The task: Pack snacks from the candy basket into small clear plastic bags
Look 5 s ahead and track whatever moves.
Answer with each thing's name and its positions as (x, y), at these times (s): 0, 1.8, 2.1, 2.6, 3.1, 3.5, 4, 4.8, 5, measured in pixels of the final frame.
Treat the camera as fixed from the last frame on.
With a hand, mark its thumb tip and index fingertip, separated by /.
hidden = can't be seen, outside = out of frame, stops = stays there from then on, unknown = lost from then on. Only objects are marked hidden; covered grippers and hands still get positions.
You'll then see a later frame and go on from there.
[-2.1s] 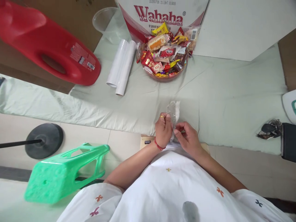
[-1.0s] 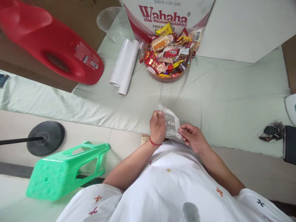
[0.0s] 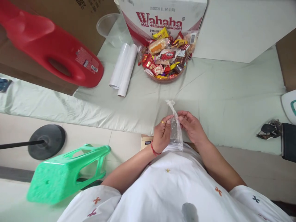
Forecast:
clear plastic wrap sheet: (175, 125) (177, 125) (175, 123) (170, 118) (167, 121) (169, 120) (166, 116) (167, 120) (164, 117)
left hand: (170, 121)/(174, 117) (174, 117)/(178, 120) (168, 111)/(173, 119) (166, 113)/(173, 114) (160, 113)/(168, 113) (166, 116)/(173, 116) (150, 102)/(159, 112) (151, 111)/(163, 111) (145, 105)/(155, 110)
right hand: (180, 116)/(178, 115) (183, 115)/(181, 120) (188, 116)/(192, 121) (182, 111)/(182, 117) (183, 108)/(186, 112) (175, 104)/(180, 112) (192, 101)/(193, 104) (171, 105)/(173, 113) (176, 110)/(180, 115)

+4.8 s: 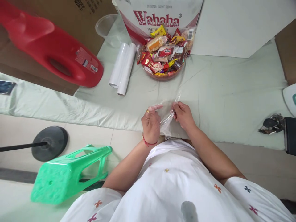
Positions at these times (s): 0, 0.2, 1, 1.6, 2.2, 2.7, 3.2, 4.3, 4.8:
clear plastic wrap sheet: (166, 117) (163, 114) (163, 114) (167, 114) (169, 115) (169, 114) (177, 113) (178, 120) (176, 121)
left hand: (150, 106)/(162, 107) (144, 101)/(155, 107) (140, 97)/(151, 105) (144, 99)/(156, 106) (148, 97)/(158, 106) (146, 97)/(155, 106) (163, 101)/(161, 109) (161, 99)/(171, 107) (159, 105)/(163, 116)
right hand: (170, 101)/(172, 110) (175, 106)/(179, 112) (173, 118)/(175, 118) (172, 115)/(175, 119) (181, 112)/(181, 113) (186, 118)/(187, 118) (193, 106)/(194, 111) (202, 111)/(190, 111) (196, 106)/(193, 112)

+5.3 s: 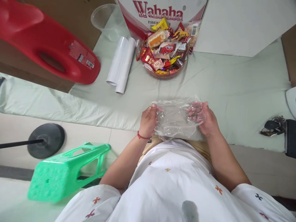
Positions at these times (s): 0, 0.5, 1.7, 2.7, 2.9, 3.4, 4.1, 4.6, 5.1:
clear plastic wrap sheet: (177, 118) (170, 115) (174, 111) (171, 116) (172, 118) (169, 118) (173, 122) (172, 116) (169, 116)
left hand: (153, 101)/(160, 112) (147, 98)/(156, 109) (150, 95)/(157, 105) (151, 99)/(154, 105) (150, 99)/(154, 107) (149, 101)/(148, 111) (152, 103)/(153, 105) (149, 103)/(151, 105) (152, 104)/(151, 105)
right hand: (202, 102)/(192, 105) (187, 127)/(181, 115) (169, 131)/(161, 130) (168, 138)/(164, 138) (190, 111)/(190, 109) (186, 108)/(189, 112) (168, 107)/(167, 98) (163, 93)/(167, 93) (151, 99)/(153, 99)

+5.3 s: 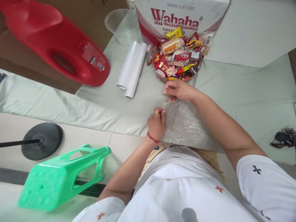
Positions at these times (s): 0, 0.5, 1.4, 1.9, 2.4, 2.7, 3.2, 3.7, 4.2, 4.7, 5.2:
clear plastic wrap sheet: (181, 123) (182, 121) (180, 113) (180, 114) (179, 112) (179, 114) (181, 114) (182, 118) (180, 114) (181, 116) (178, 115)
left hand: (163, 110)/(162, 112) (160, 108)/(161, 109) (157, 103)/(155, 101) (175, 109)/(169, 100) (182, 117)/(169, 101) (183, 118)/(169, 100) unknown
right hand: (160, 94)/(165, 93) (182, 101)/(183, 99) (173, 139)/(170, 140) (172, 147)/(171, 149) (187, 97)/(194, 99) (190, 93)/(193, 96) (196, 127)/(198, 131) (206, 131)/(207, 136) (189, 135)/(183, 134) (184, 139)/(184, 142) (186, 65)/(182, 64)

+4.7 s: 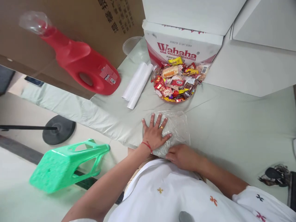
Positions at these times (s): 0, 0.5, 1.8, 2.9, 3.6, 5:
clear plastic wrap sheet: (172, 132) (169, 131) (171, 135) (168, 131) (175, 133) (175, 126)
red and clear snack packet: (177, 83) (178, 83) (177, 130) (170, 130) (170, 130) hidden
left hand: (171, 134)/(167, 118) (168, 135)/(168, 119) (165, 131)/(168, 119) (152, 116)/(151, 116) (172, 120)/(174, 120) (175, 123)/(174, 120)
right hand: (170, 156)/(170, 158) (180, 91)/(178, 89) (175, 121)/(179, 122) (152, 150)/(154, 148) (181, 151)/(179, 153) (172, 144)/(170, 139)

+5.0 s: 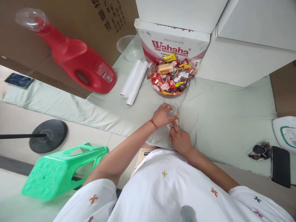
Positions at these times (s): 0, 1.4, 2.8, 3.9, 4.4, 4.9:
clear plastic wrap sheet: (173, 118) (170, 120) (168, 116) (172, 123) (233, 126) hidden
red and clear snack packet: hidden (171, 127) (172, 124) (173, 124) (235, 127) hidden
left hand: (173, 115)/(172, 112) (168, 129)/(176, 126) (171, 128)/(175, 119) (171, 121)/(171, 126) (173, 129)/(169, 131) (157, 124)/(158, 126)
right hand: (172, 134)/(170, 131) (179, 127)/(174, 128) (168, 110)/(167, 106) (176, 121)/(174, 112) (231, 124)/(238, 124) (235, 110)/(230, 112)

